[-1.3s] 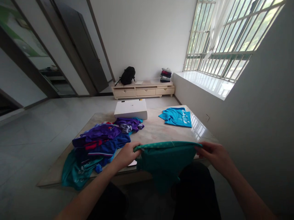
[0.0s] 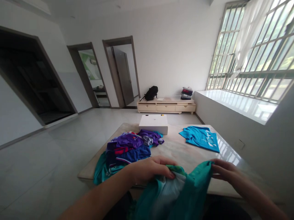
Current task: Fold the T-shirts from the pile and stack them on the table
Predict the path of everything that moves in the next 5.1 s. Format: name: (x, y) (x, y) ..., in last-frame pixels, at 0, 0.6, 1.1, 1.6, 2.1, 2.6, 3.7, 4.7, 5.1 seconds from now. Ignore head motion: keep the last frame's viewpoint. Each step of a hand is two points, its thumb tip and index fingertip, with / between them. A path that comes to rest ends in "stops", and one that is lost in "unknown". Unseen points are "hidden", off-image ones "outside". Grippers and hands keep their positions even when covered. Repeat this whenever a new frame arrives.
teal green T-shirt: (177, 193) (171, 202) (186, 178) (188, 183) (184, 193) (179, 204) (177, 207) (203, 139) (202, 138)
left hand: (174, 180)/(181, 176) (167, 164)/(171, 161) (175, 182)/(174, 160) (174, 174)/(176, 169) (172, 182)/(176, 180) (169, 189)/(169, 190) (170, 182)/(169, 186) (191, 128)/(189, 124) (160, 159)/(163, 158)
right hand: (210, 161)/(205, 163) (171, 177)/(169, 179) (188, 159)/(184, 157) (190, 159)/(185, 156) (193, 166)/(189, 164) (203, 192)/(195, 184) (197, 203)/(192, 189) (206, 127)/(209, 125) (192, 140)/(192, 138)

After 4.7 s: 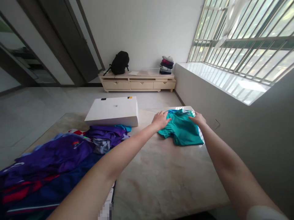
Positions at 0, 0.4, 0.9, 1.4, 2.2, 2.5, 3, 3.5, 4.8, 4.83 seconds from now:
purple T-shirt with pink-striped sleeve: (106, 137) (106, 137) (106, 137) (106, 137) (112, 140) (102, 144) outside outside (169, 155) (170, 166)
left hand: (170, 120)/(167, 113) (116, 190)/(122, 183) (82, 181)/(89, 176) (94, 170)/(99, 167) (106, 134)/(106, 131) (92, 125)/(92, 116) unknown
right hand: (188, 114)/(192, 111) (170, 137)/(170, 131) (128, 188)/(133, 179) (132, 183)/(134, 177) (134, 179)/(136, 173) (135, 179)/(138, 166) outside/(133, 205) unknown

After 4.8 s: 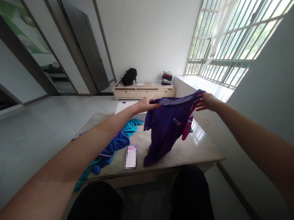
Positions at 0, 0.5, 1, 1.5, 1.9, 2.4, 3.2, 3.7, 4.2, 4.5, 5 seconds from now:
purple T-shirt with pink-striped sleeve: (168, 125) (170, 129) (173, 119) (170, 118) (173, 146) (173, 147) (173, 157) (174, 156) (173, 156) (174, 157) (158, 160)
left hand: (162, 109)/(158, 107) (149, 108)/(146, 111) unknown
right hand: (195, 94)/(191, 100) (192, 96)/(198, 103) (199, 82)/(206, 89) (203, 117)/(205, 122) (202, 158)/(203, 161) (207, 154)/(208, 157) (212, 183)/(211, 188) unknown

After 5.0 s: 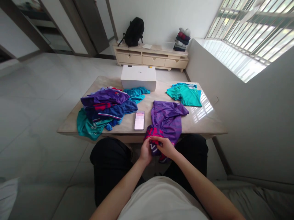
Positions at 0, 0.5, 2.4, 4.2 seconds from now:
purple T-shirt with pink-striped sleeve: (165, 125) (166, 123) (214, 32) (159, 113)
left hand: (151, 136)/(155, 134) (155, 129)/(156, 130) (168, 22)/outside (163, 135)/(165, 128)
right hand: (159, 146)/(149, 138) (162, 152)/(167, 142) outside unknown

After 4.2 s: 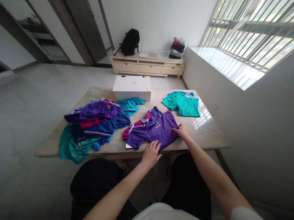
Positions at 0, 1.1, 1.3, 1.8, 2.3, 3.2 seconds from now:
purple T-shirt with pink-striped sleeve: (154, 130) (198, 70) (188, 80) (183, 102) (185, 106) (185, 106)
left hand: (159, 154)/(161, 145) (188, 62)/(187, 63) (180, 90)/(183, 89) (171, 116)/(174, 113) (100, 124)/(99, 118) (73, 101)/(75, 102)

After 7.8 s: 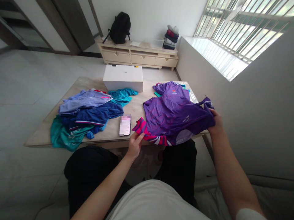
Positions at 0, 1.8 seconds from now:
purple T-shirt with pink-striped sleeve: (174, 117) (166, 117)
left hand: (145, 132)/(145, 125) (169, 107)/(167, 93)
right hand: (206, 110)/(204, 108) (147, 138)/(156, 125)

